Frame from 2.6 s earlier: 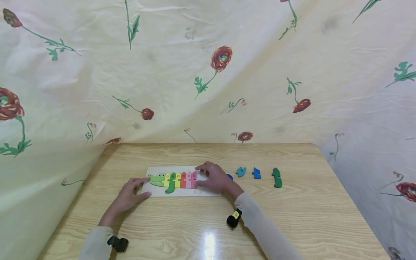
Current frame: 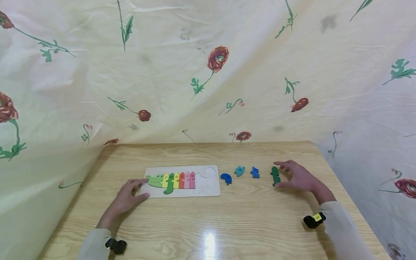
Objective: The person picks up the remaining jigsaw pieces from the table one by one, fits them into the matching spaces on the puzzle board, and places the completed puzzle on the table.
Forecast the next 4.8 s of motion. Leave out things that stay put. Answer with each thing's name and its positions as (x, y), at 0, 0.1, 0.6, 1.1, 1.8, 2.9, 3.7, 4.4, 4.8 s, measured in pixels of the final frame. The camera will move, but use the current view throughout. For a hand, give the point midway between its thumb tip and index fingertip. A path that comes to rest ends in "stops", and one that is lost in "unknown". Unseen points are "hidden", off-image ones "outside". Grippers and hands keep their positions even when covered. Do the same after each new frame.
dark green leg puzzle piece: (276, 176) (276, 176) (276, 176) (276, 176) (276, 175) (256, 169) (238, 170) (226, 171) (221, 172)
right hand: (282, 174) (282, 175) (281, 176) (281, 177) (282, 175) (262, 170) (244, 170) (232, 172) (227, 173)

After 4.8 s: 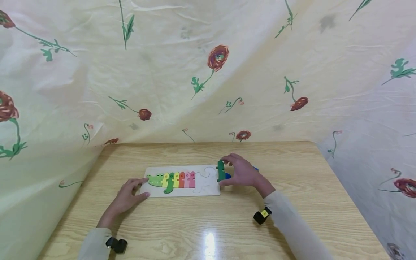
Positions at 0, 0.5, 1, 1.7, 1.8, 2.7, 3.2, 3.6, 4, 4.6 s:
dark green leg puzzle piece: (221, 171) (216, 172) (210, 174) (205, 176) (204, 177) (200, 180) stops
right hand: (227, 172) (221, 173) (215, 176) (210, 178) (209, 178) (205, 181) stops

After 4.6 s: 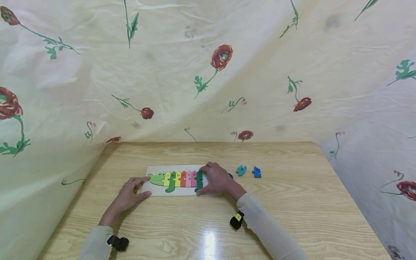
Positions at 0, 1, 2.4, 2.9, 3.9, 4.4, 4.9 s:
blue squarish puzzle piece: (257, 172) (257, 172) (257, 172) (257, 172) (257, 172) (256, 169) (249, 168)
right hand: (205, 182) (214, 172) (263, 170) (264, 172) (264, 174) (262, 172) (255, 170)

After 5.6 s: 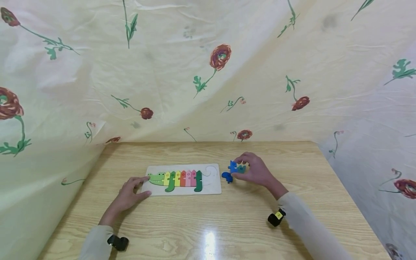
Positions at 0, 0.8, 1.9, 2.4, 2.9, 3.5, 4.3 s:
blue squarish puzzle piece: (233, 167) (218, 170) (208, 175) (207, 177) (205, 178) stops
right hand: (240, 170) (225, 173) (214, 178) (212, 179) (211, 181) (211, 181) (214, 178)

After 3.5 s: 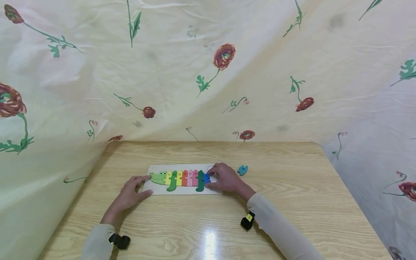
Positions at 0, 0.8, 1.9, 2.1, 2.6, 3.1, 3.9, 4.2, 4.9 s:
right hand: (213, 181) (216, 178) (246, 170) (248, 171) (249, 173) (248, 173) (249, 174) (250, 174) (247, 171)

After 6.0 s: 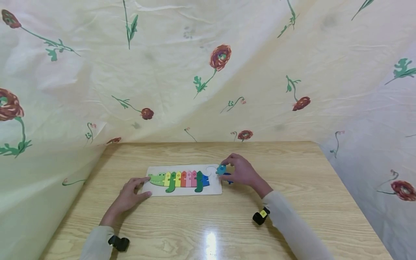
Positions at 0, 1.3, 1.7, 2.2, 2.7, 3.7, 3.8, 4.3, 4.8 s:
teal puzzle piece: (221, 170) (213, 175) stops
right hand: (227, 172) (219, 178) (218, 179) (219, 178) (219, 178) (225, 172) (228, 171) (235, 175) (236, 177)

